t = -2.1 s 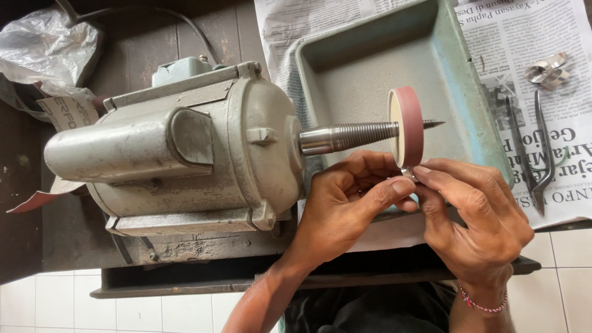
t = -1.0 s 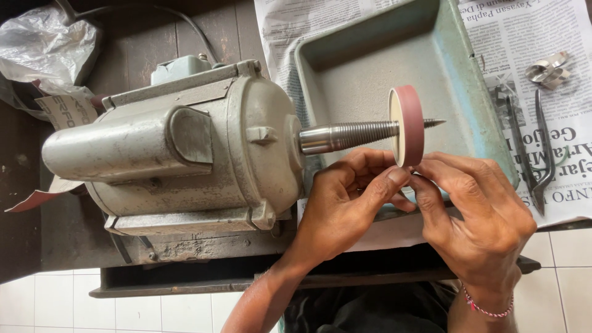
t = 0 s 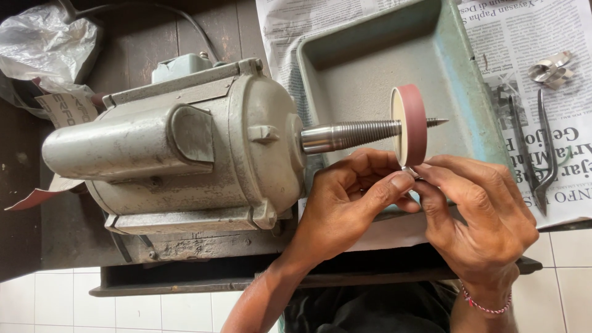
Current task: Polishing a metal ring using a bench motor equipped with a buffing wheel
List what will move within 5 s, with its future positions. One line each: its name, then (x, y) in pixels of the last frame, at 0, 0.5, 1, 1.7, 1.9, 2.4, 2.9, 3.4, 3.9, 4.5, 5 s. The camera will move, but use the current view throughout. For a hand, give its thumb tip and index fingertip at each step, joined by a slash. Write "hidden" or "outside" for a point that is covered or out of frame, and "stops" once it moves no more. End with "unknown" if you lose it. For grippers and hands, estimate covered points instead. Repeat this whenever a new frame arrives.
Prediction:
silver metal ring: (411, 172) (413, 170) (416, 176) (411, 173) (411, 171) (411, 169) (413, 174) (412, 173) (411, 171) (410, 170) (426, 185)
left hand: (403, 178)/(409, 170) (401, 175)/(407, 171) (407, 184)/(407, 174) (403, 179)/(406, 169) (400, 176)/(406, 170) (398, 169)/(408, 166) (402, 179)/(410, 175) (399, 176)/(407, 172) (395, 171)/(406, 162) (395, 167)/(409, 162) (419, 201)/(419, 181)
right hand: (422, 173)/(423, 169) (421, 171)/(426, 169) (429, 180)/(431, 169) (422, 174)/(423, 168) (421, 170)/(423, 165) (417, 166)/(424, 166) (425, 177)/(429, 168) (421, 174)/(426, 167) (419, 169)/(424, 167) (417, 166)/(422, 164) (446, 198)/(440, 184)

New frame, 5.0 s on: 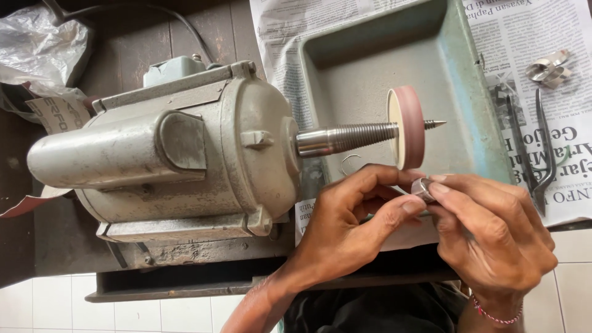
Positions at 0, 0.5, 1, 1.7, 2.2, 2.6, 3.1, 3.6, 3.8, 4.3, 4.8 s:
silver metal ring: (423, 190) (425, 198) (422, 201) (417, 194) (411, 184) (411, 179) (406, 176) (409, 174) (409, 174) (417, 179) (430, 205)
left hand: (416, 206)/(416, 185) (419, 217)/(416, 192) (411, 212)/(410, 197) (421, 218)/(400, 195) (416, 207)/(405, 175) (406, 195)/(400, 172) (405, 187)/(398, 170) (405, 183)/(402, 171) (407, 180)/(403, 171) (415, 198)/(403, 178) (427, 222)/(422, 192)
right hand: (443, 203)/(438, 189) (436, 209)/(437, 197) (439, 208)/(430, 185) (424, 202)/(434, 194) (423, 194)/(427, 191) (431, 186)/(422, 182) (425, 180)/(418, 176) (429, 175)/(424, 172) (427, 171)/(424, 172) (436, 186)/(430, 180) (439, 205)/(440, 206)

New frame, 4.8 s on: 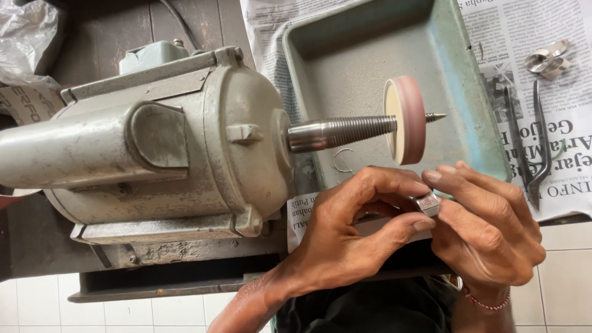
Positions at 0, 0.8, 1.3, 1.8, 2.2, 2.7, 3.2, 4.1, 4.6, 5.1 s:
silver metal ring: (427, 203) (426, 202) (420, 194) (408, 182) (406, 176) (402, 171) stops
left hand: (425, 221)/(419, 190) (422, 220)/(418, 189) (417, 211)/(412, 179) (407, 200)/(402, 175) (401, 190)/(396, 168) (399, 185)/(396, 164) (398, 177)/(398, 162) (402, 183)/(396, 162) (401, 180)/(397, 163) (397, 177)/(399, 162)
right hand: (437, 203)/(437, 204) (432, 198)/(436, 202) (430, 198)/(428, 197) (426, 191)/(422, 186) (425, 188)/(423, 178) (422, 175)/(417, 171) (422, 163)/(418, 166) (426, 170)/(418, 171) (424, 173)/(422, 168) (417, 166)/(419, 168)

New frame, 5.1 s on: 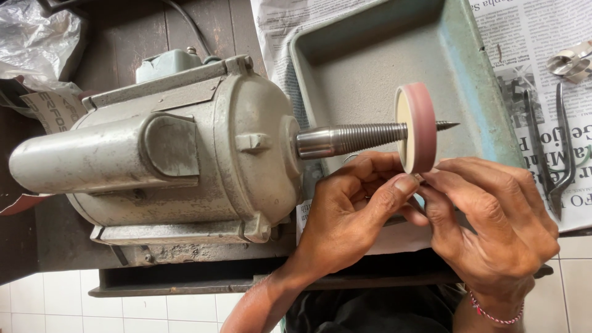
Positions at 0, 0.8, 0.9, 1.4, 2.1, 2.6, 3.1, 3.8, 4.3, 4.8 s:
left hand: (408, 183)/(410, 168) (410, 180)/(413, 169) (407, 181)/(408, 170) (412, 186)/(422, 175) (413, 185)/(419, 170) (412, 185)/(419, 177) (404, 180)/(412, 167) (414, 189)/(418, 170) (410, 183)/(418, 165) (407, 180)/(416, 160)
right hand: (429, 173)/(432, 175) (433, 173)/(432, 177) (429, 175)/(436, 173) (434, 184)/(437, 174) (434, 180)/(434, 173) (439, 184)/(433, 172) (433, 170)/(431, 168) (432, 179)/(436, 171) (430, 176)/(434, 171) (427, 167)/(431, 167)

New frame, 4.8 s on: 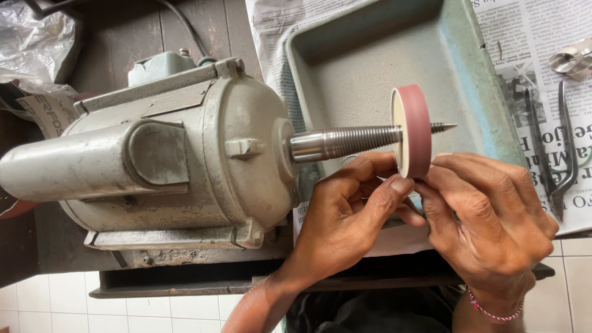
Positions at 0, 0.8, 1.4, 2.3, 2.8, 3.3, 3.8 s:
silver metal ring: (415, 180) (417, 181) (417, 181) (415, 179) (423, 189) (419, 203) (416, 212)
left hand: (403, 184)/(413, 163) (406, 185)/(409, 162) (406, 187)/(413, 172) (404, 182)/(411, 167) (420, 210)/(414, 183) (421, 222)/(412, 190) (424, 224)/(421, 210)
right hand: (423, 171)/(428, 170) (430, 170)/(431, 170) (429, 186)/(434, 176) (424, 171)/(430, 170) (441, 199)/(432, 184) (434, 211)/(428, 195) (428, 211)/(425, 211)

